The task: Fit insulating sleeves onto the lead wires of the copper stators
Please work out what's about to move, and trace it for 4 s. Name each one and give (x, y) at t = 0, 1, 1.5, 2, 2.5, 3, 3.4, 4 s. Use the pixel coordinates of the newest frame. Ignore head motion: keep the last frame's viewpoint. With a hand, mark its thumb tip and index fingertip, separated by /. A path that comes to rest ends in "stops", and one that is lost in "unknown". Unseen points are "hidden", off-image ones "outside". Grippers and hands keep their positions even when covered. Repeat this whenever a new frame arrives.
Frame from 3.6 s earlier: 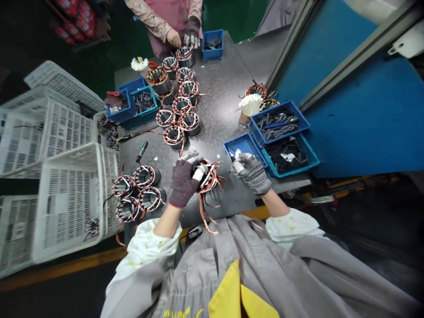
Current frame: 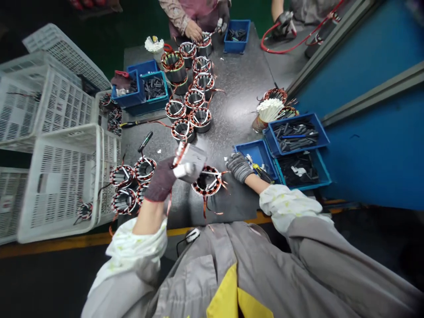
left hand: (195, 166)/(193, 166) (209, 170)/(209, 161) (213, 174)/(213, 171) (213, 172)/(211, 170) (206, 190)/(209, 182) (205, 188)/(207, 176) (196, 182)/(189, 172) (220, 192)/(213, 188)

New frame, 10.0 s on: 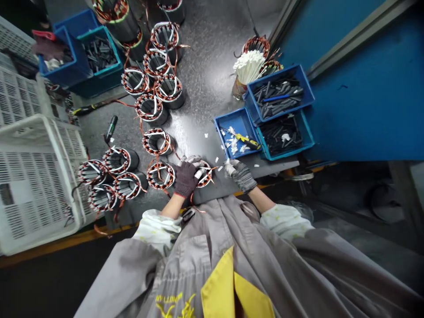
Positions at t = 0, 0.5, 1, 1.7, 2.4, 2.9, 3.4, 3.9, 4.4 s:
copper-wound stator: (161, 176) (161, 176) (161, 176) (177, 161) (174, 163) stops
copper-wound stator: (201, 174) (201, 173) (195, 177) (189, 138) stops
black and green marker pen: (111, 129) (111, 129) (111, 129) (111, 129) (111, 129) (111, 129) (111, 129) (88, 127) (118, 215)
left hand: (202, 170)/(202, 165) (200, 169)/(199, 166) (175, 179)/(173, 170) (172, 154)/(160, 145) (223, 138)/(228, 130) (190, 142)/(185, 131) (105, 142)/(100, 134) (88, 139)/(96, 139) (104, 234)/(104, 220)

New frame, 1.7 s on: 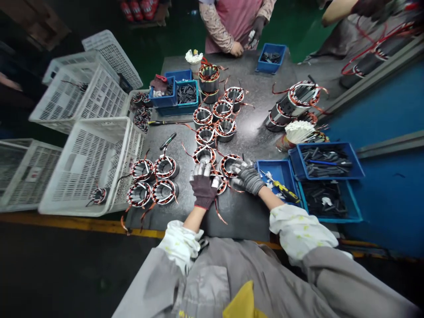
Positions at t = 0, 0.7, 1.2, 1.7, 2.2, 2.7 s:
black and green marker pen: (168, 140) (168, 140) (168, 140) (168, 140) (162, 133) (156, 211)
left hand: (215, 175)/(207, 164) (271, 178)/(276, 173) (239, 171)/(237, 160) (165, 147)/(164, 140) (162, 142)/(164, 143) (140, 224)/(145, 211)
right hand: (233, 178)/(230, 169) (297, 195)/(287, 186) unknown

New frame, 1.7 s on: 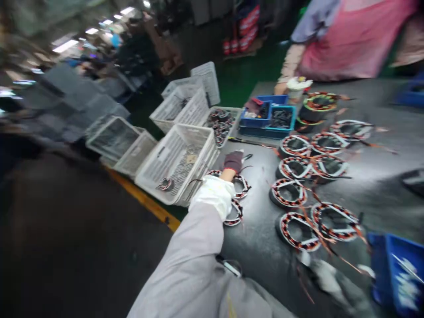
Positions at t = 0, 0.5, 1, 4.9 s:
black and green marker pen: (246, 158) (251, 149) (232, 230) (222, 183)
left hand: (244, 162)/(243, 154) (249, 158)/(248, 159) (212, 233)/(220, 222) unknown
right hand: (296, 265)/(282, 254) (265, 211)/(265, 200) (222, 225)/(221, 220) (216, 180)/(218, 179)

